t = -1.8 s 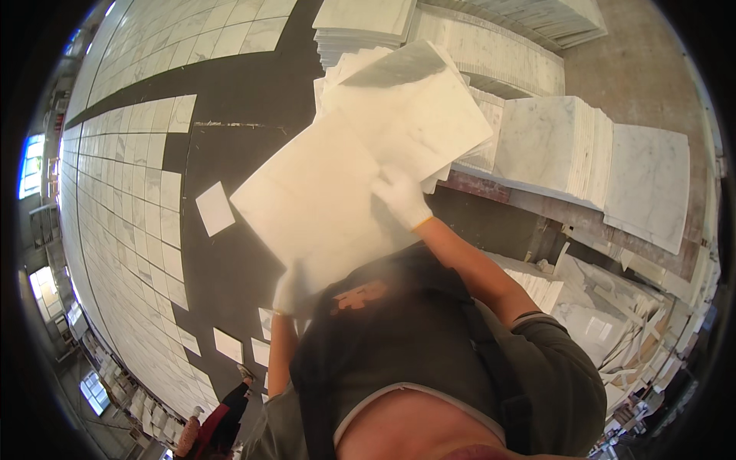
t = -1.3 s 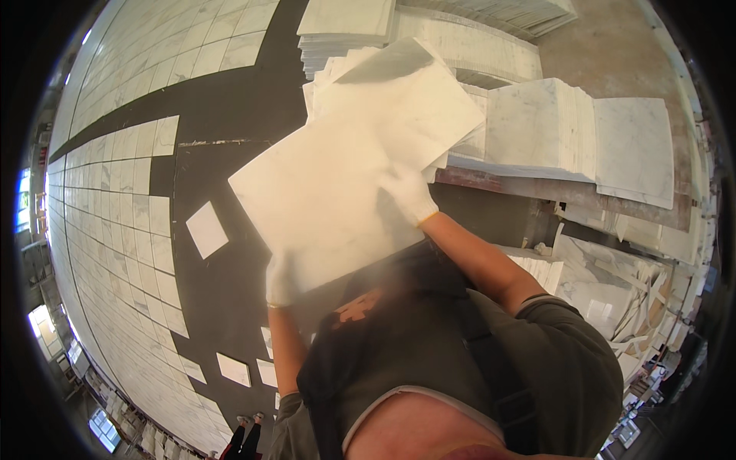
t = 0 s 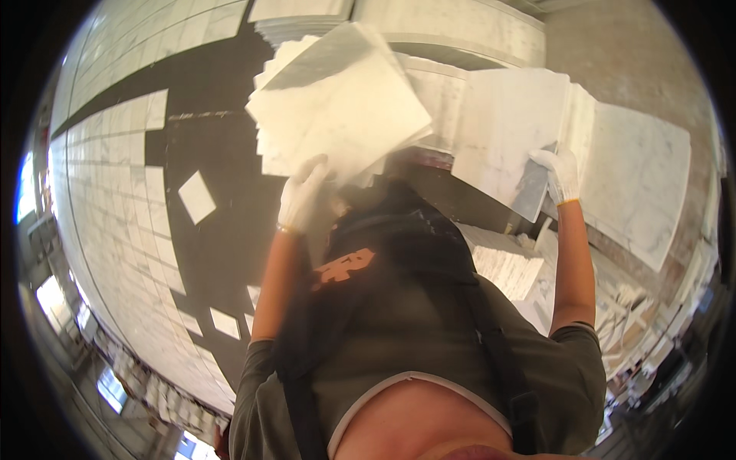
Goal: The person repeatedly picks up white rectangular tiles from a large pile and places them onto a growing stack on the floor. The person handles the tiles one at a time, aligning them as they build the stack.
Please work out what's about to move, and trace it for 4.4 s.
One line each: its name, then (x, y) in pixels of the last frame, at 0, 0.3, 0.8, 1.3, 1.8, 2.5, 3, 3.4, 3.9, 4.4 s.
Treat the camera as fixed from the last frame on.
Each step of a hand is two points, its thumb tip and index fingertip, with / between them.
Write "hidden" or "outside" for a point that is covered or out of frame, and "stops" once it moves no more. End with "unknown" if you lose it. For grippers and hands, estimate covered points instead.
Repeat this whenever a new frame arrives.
white marble tile: (512, 138) (500, 131) (496, 129) (483, 120) (483, 120) (483, 120) hidden hidden hidden hidden
white marble tile with a large grey patch: (339, 103) (339, 103) (336, 109) (343, 105) (348, 104) (227, 194) (194, 283) (183, 263) (153, 230) (126, 198)
left hand: (323, 168)/(323, 163) (310, 194)/(302, 184) (325, 186)/(320, 180) (335, 188)/(333, 184) (328, 173)/(330, 168) (216, 272)/(211, 247) (182, 318)/(179, 303) (164, 298)/(165, 283) (150, 268)/(153, 256) (124, 235)/(128, 223)
right hand: (535, 153)/(535, 142) (518, 144)/(520, 134) (515, 141)/(521, 140) (434, 121)/(434, 108) (387, 51)/(380, 63) (284, 195)/(276, 165) (173, 262)/(185, 253) (165, 236)/(175, 236) (136, 201)/(144, 202) (112, 174)/(117, 176)

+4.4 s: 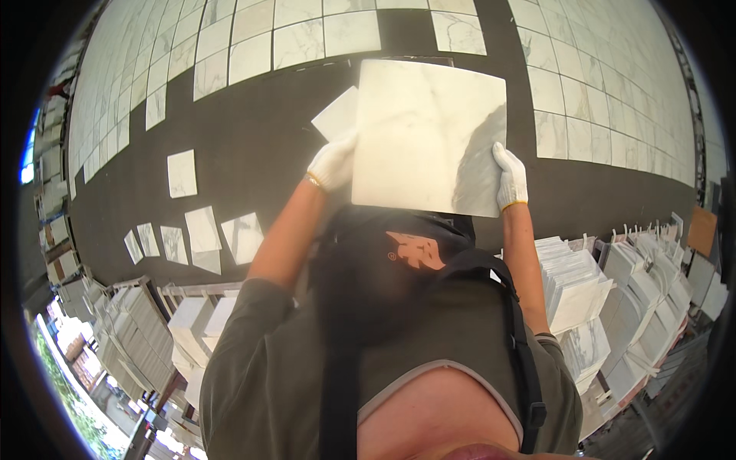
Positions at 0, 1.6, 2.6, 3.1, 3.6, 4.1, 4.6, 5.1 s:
white marble tile with a large grey patch: (430, 137) (417, 22) (407, 35) (407, 37) (408, 47) (406, 37) (451, 30) (451, 30)
left hand: (358, 132)/(375, 128) (386, 34)/(384, 41) (380, 44)/(375, 48) (382, 39)/(377, 44) (373, 57)/(370, 59) (383, 57)/(376, 59) (382, 58)/(377, 59) (365, 102)/(359, 105)
right hand: (498, 143)/(488, 151) (450, 28)/(450, 35) (430, 36)/(433, 43) (432, 38)/(435, 44) (430, 38)/(436, 45) (431, 42)/(439, 47) (440, 53)/(441, 57) (445, 64)/(445, 69)

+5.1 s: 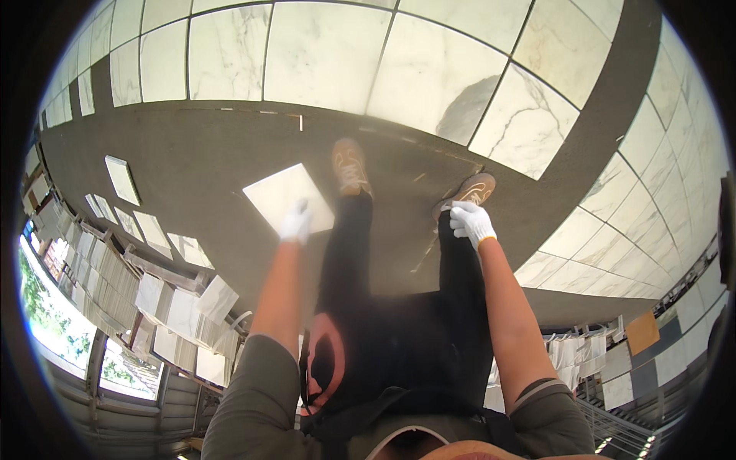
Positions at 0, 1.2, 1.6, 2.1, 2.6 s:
left hand: (309, 212)/(303, 201) (309, 359)/(307, 361) (357, 365)/(355, 371) (380, 390)/(379, 395) (411, 392)/(408, 388)
right hand: (455, 210)/(450, 215) (553, 293)/(553, 287) (595, 248)/(596, 246) (401, 373)/(407, 368) (340, 367)/(345, 353)

